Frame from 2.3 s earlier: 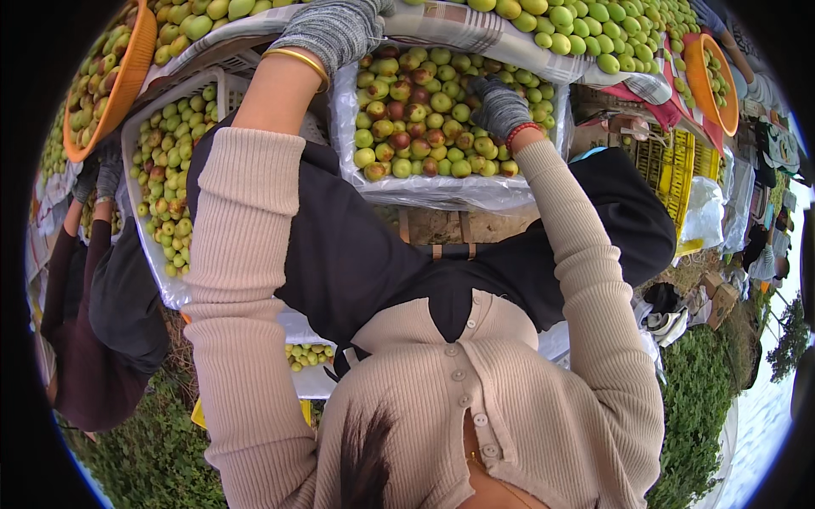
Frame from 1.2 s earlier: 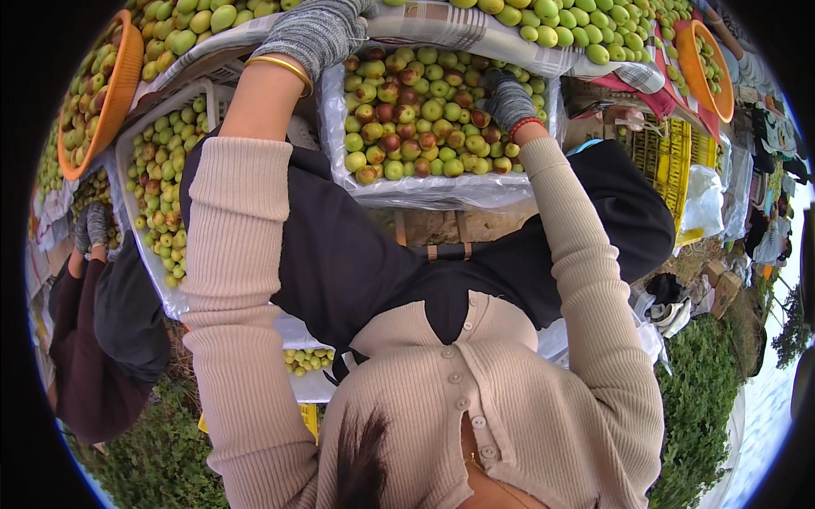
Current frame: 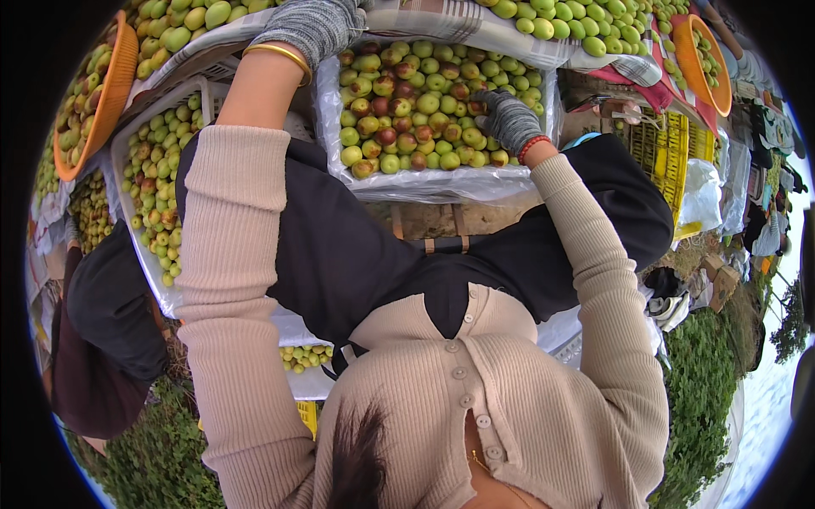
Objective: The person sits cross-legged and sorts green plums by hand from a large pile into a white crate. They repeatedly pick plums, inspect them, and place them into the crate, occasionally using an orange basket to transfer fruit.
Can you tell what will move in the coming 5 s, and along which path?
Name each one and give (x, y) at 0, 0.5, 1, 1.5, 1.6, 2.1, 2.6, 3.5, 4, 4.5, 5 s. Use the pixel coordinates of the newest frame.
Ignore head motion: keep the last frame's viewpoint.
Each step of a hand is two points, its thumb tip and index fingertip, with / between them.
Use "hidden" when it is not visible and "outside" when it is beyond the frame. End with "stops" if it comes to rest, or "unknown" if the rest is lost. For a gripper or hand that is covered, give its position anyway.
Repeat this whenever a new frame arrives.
yellow-green plum: hidden hidden hidden hidden hidden hidden hidden (452, 75) (503, 100) hidden hidden
handful of plums: hidden hidden hidden hidden hidden hidden hidden outside outside (293, 29) (373, 93)
left hand: (375, 20)/(378, 16) (369, 22)/(375, 11) outside unknown
right hand: (485, 117)/(478, 98) (418, 106)/(426, 87) (460, 124)/(449, 110) (461, 156)/(451, 145) (463, 157)/(453, 146) (461, 159)/(450, 148) (462, 156)/(453, 145) (465, 80)/(447, 58) (528, 113)/(498, 80) (499, 93)/(510, 77) (476, 79)/(478, 63)

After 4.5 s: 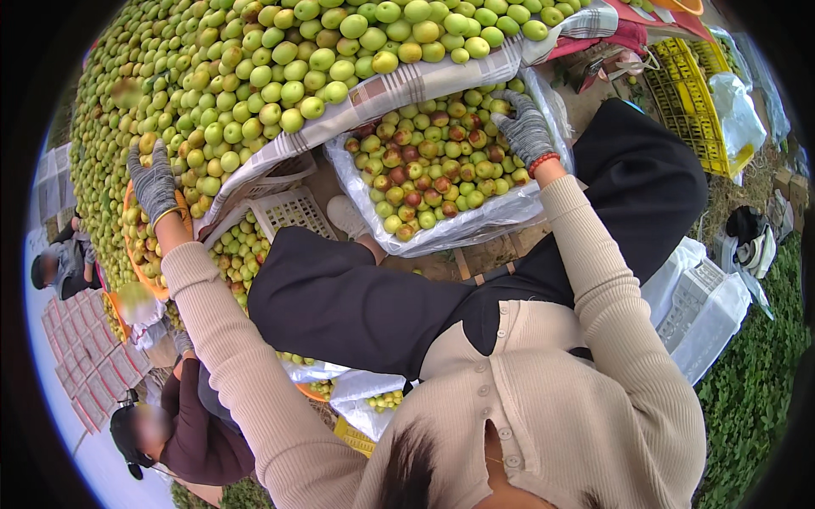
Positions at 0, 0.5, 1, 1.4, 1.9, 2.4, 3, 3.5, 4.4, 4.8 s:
handful of plums: (285, 166) (363, 189) (406, 202) (398, 194) (389, 195) (387, 186) (394, 185) (399, 182) hidden hidden
left hand: (167, 141)/(148, 146) (356, 158)/(391, 156) (404, 170)/(430, 179) (396, 159)/(407, 167) (383, 157)/(407, 168) (377, 169)/(401, 154) (395, 175)/(405, 153) (401, 156)/(407, 143) (410, 158)/(414, 148) (288, 160)/(290, 137)
right hand: (490, 118)/(492, 97) (454, 122)/(451, 105) (480, 121)/(482, 96) (422, 196)/(407, 174) (462, 146)/(466, 128) (447, 94)/(451, 80) (469, 150)/(447, 133) (447, 140)/(444, 114) (448, 174)/(447, 147) (476, 186)/(465, 165)

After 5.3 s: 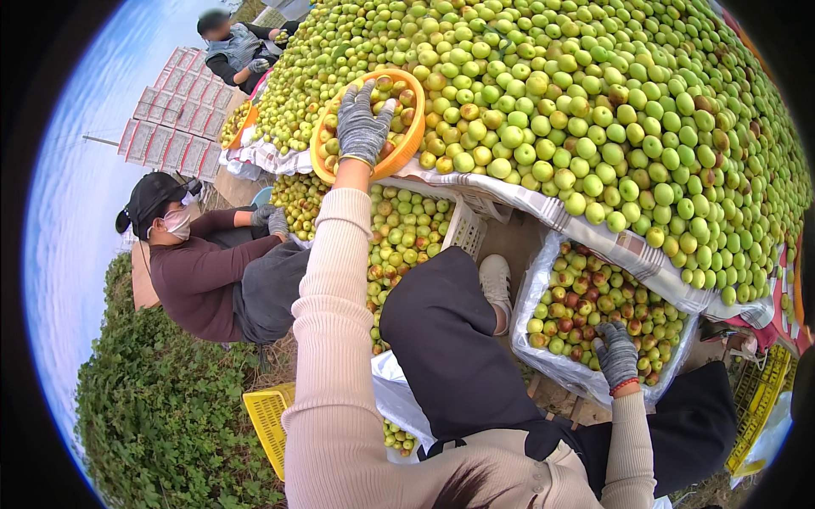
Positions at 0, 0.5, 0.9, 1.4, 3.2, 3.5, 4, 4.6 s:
handful of green and reddish plums: hidden hidden hidden (363, 101) (577, 333) (579, 335) (580, 333) (572, 341)
left hand: (390, 105)/(368, 84) (394, 106)/(385, 86) (395, 112)/(386, 91) (377, 96)/(363, 89) (601, 308)/(608, 317) (601, 310)/(609, 321) (601, 305)/(610, 320) (608, 331)/(605, 332)
right hand: (597, 343)/(601, 329) (598, 340)/(600, 327) (597, 341)/(599, 328) (595, 343)/(595, 331) (650, 273)/(668, 258) (644, 284)/(663, 264) (659, 303)/(677, 276) (600, 349)/(607, 320)

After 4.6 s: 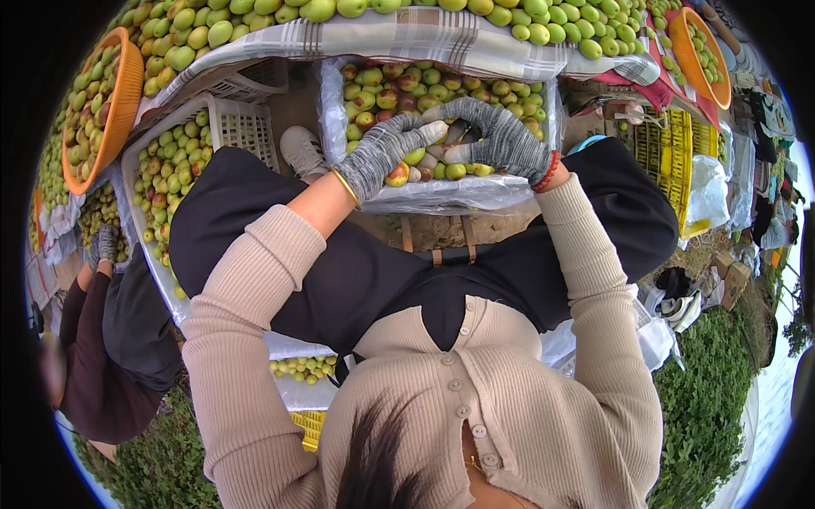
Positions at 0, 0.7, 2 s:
handful of green and reddish plums: (407, 160) (406, 143) (413, 186)
red-blushed plum: (397, 174) (480, 123) (516, 154)
left hand: (444, 127)/(444, 133) (403, 113)/(429, 123) (440, 160)/(439, 172)
right hand: (446, 152)/(437, 117) (487, 124)/(469, 106) (509, 167)/(513, 141)

